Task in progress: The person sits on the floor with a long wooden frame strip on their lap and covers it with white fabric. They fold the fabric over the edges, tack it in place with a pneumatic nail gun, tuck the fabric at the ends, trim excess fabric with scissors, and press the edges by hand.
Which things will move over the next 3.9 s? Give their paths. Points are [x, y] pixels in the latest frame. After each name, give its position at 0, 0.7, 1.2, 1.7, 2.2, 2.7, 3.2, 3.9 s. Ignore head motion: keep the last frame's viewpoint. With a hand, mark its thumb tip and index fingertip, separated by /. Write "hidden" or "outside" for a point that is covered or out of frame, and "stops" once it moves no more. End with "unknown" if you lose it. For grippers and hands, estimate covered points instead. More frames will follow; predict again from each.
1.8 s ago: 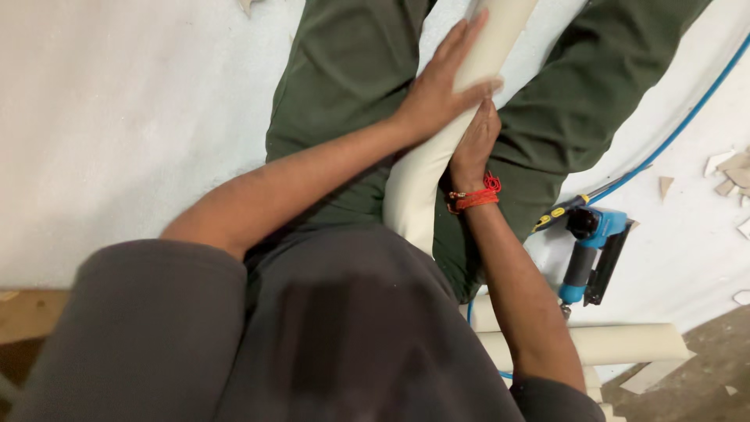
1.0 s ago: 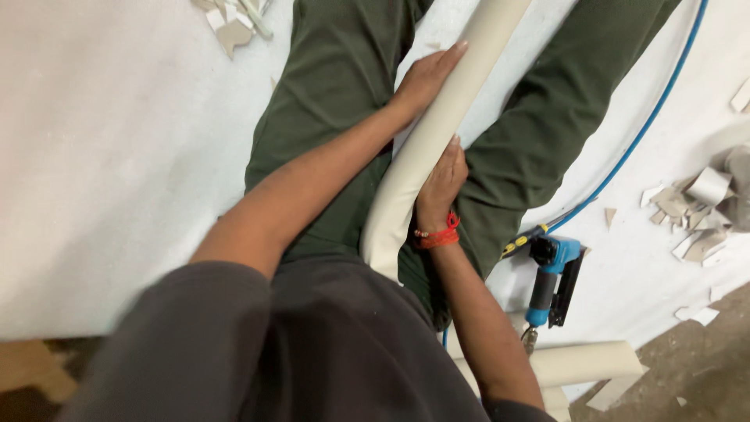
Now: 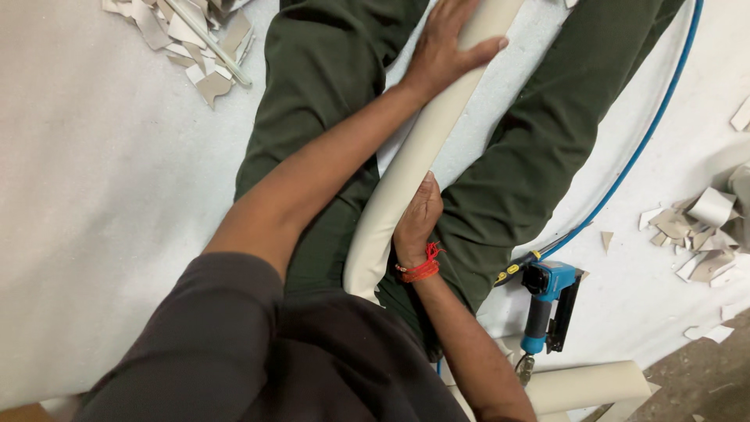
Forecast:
long wooden strip covered in white fabric: [439, 117] [439, 127] [421, 151] [417, 165] [415, 162] [424, 164] [412, 157] [502, 202]
right hand: [430, 178]/[405, 185] [430, 182]/[407, 190] [431, 178]/[409, 187] [433, 178]/[413, 178] [433, 174]/[410, 176] [434, 177]/[412, 181] [423, 173]/[404, 180] [502, 308]/[554, 307]

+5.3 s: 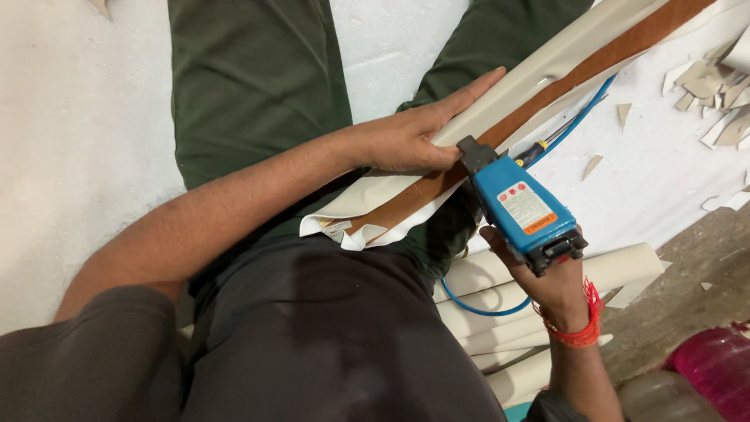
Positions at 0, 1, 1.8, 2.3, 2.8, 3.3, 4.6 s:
long wooden strip covered in white fabric: [527, 103] [541, 92] [489, 105] [501, 128] [491, 130] [497, 125] [490, 123]
blue pneumatic nail gun: [521, 209] [597, 183] [559, 194] stops
screwdriver with black and yellow handle: [537, 150] [537, 150] [537, 160] [498, 235] [488, 242] [492, 236] [472, 230]
left hand: [451, 160]/[498, 65] [448, 158]/[495, 67] [421, 144]/[466, 60] [407, 166]/[451, 91] [449, 146]/[486, 74] [484, 168]/[456, 113] [480, 155]/[446, 121]
right hand: [485, 240]/[493, 223] [555, 205]/[567, 203] [496, 173]/[522, 165] [505, 257]/[502, 218] [470, 272]/[498, 243] [478, 268]/[501, 239] [462, 263]/[483, 231]

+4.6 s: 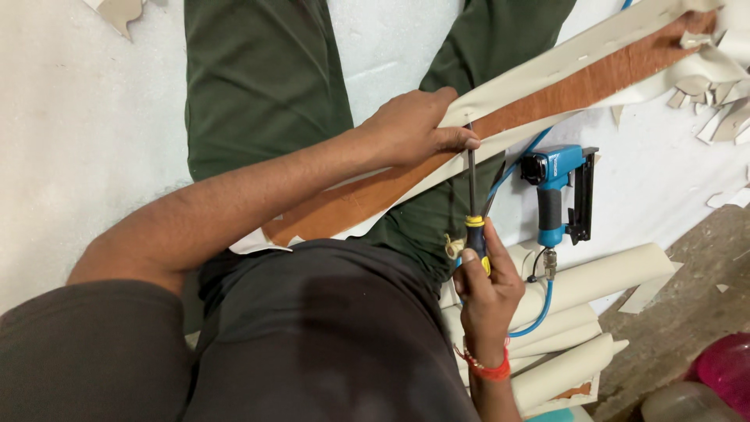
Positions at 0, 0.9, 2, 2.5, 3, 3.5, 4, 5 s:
long wooden strip covered in white fabric: [486, 117] [493, 118] [491, 120] [471, 116] outside [370, 79] [381, 25] [400, 25]
screwdriver with black and yellow handle: [475, 219] [489, 218] [514, 223] [687, 149] [664, 120] stops
left hand: [478, 147]/[444, 119] [470, 162]/[466, 84] [470, 158]/[487, 67] [452, 149]/[471, 58] [390, 32]/outside [361, 104]/[354, 31] [345, 83]/[357, 30] [385, 78]/outside
right hand: [467, 255]/[486, 223] [477, 243]/[495, 223] [518, 230]/[492, 224] [665, 154]/[669, 141] [459, 72]/[449, 66] [412, 30]/[404, 35] [396, 50]/[392, 34] [401, 38]/[402, 65]

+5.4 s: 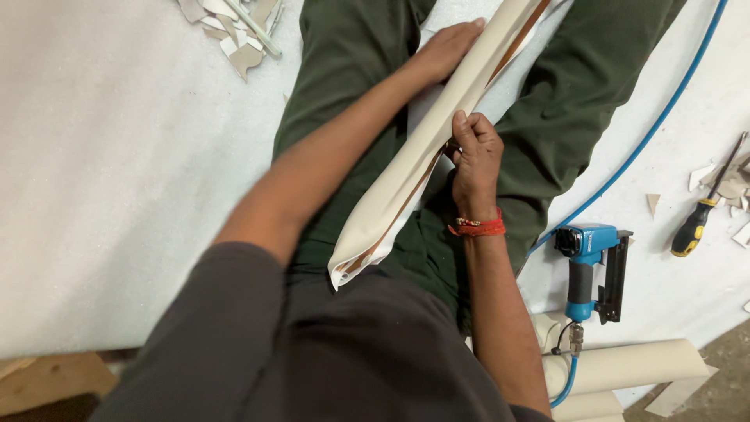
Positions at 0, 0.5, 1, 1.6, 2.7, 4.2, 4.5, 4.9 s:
long wooden strip covered in white fabric: [463, 96] [457, 107] [457, 101] [504, 106] [541, 187] [530, 188] [536, 180] [541, 177]
blue pneumatic nail gun: [592, 266] [592, 266] [592, 266] [595, 261] [584, 257] [584, 278] [579, 254] [576, 251]
left hand: [492, 9]/[497, 34] [503, 62]/outside [442, 113]/[460, 59] [458, 129]/[488, 65] [506, 205]/[565, 149] [490, 229]/[556, 141] [493, 230]/[556, 139] [525, 209]/[569, 134]
right hand: [463, 112]/[457, 134] [458, 116]/[455, 138] [452, 120]/[448, 136] [563, 258]/[632, 260] [534, 277]/[549, 280] [533, 294]/[545, 300] [533, 275]/[544, 279] [532, 273]/[542, 269]

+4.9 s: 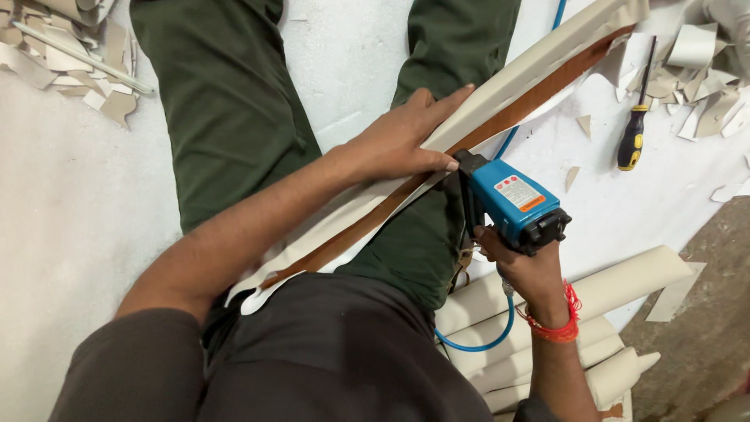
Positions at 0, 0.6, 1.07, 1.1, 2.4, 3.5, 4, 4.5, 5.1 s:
long wooden strip covered in white fabric: [457, 135] [454, 146] [456, 143] [456, 142] [335, 40] [356, 71] [348, 56] [329, 87] [311, 99]
blue pneumatic nail gun: [512, 199] [535, 188] [538, 175] [538, 175] [545, 199] [535, 213] stops
left hand: [452, 171]/[471, 83] [446, 165]/[474, 94] [445, 168]/[474, 98] [445, 168]/[473, 97] [323, 64]/outside [312, 110]/[343, 83] [297, 104]/[330, 70] [252, 125]/[287, 83] [254, 160]/[281, 115]
right hand: [479, 233]/[489, 225] [494, 222]/[504, 223] [501, 210]/[514, 198] [503, 210]/[514, 196] [515, 211]/[578, 180] [372, 146]/[360, 149] [363, 151]/[356, 156] [329, 153]/[327, 157] [334, 165]/[338, 139]

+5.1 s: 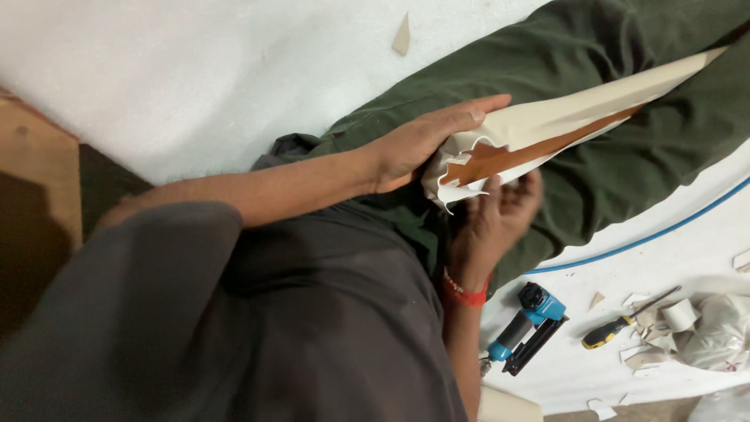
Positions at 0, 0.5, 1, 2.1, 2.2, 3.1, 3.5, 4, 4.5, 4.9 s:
long wooden strip covered in white fabric: [557, 127] [561, 127] [553, 131] [531, 157] [533, 157] [526, 151] [536, 146] [550, 114] stops
left hand: [476, 116]/[504, 103] [475, 138]/[510, 138] [474, 110]/[502, 111] [549, 136]/[548, 128] [541, 144]/[540, 128] [494, 169]/[517, 127] [508, 160]/[528, 124] [548, 62]/[543, 34] [558, 110]/[600, 66] [496, 117]/[555, 79]
right hand: [505, 178]/[518, 163] [538, 164]/[486, 157] [509, 155]/[481, 160] [493, 199]/[471, 210] [494, 201]/[470, 203] [499, 186]/[469, 177] [509, 171]/[479, 170] [505, 128]/[475, 147] [503, 135]/[473, 147] [496, 132]/[467, 143]

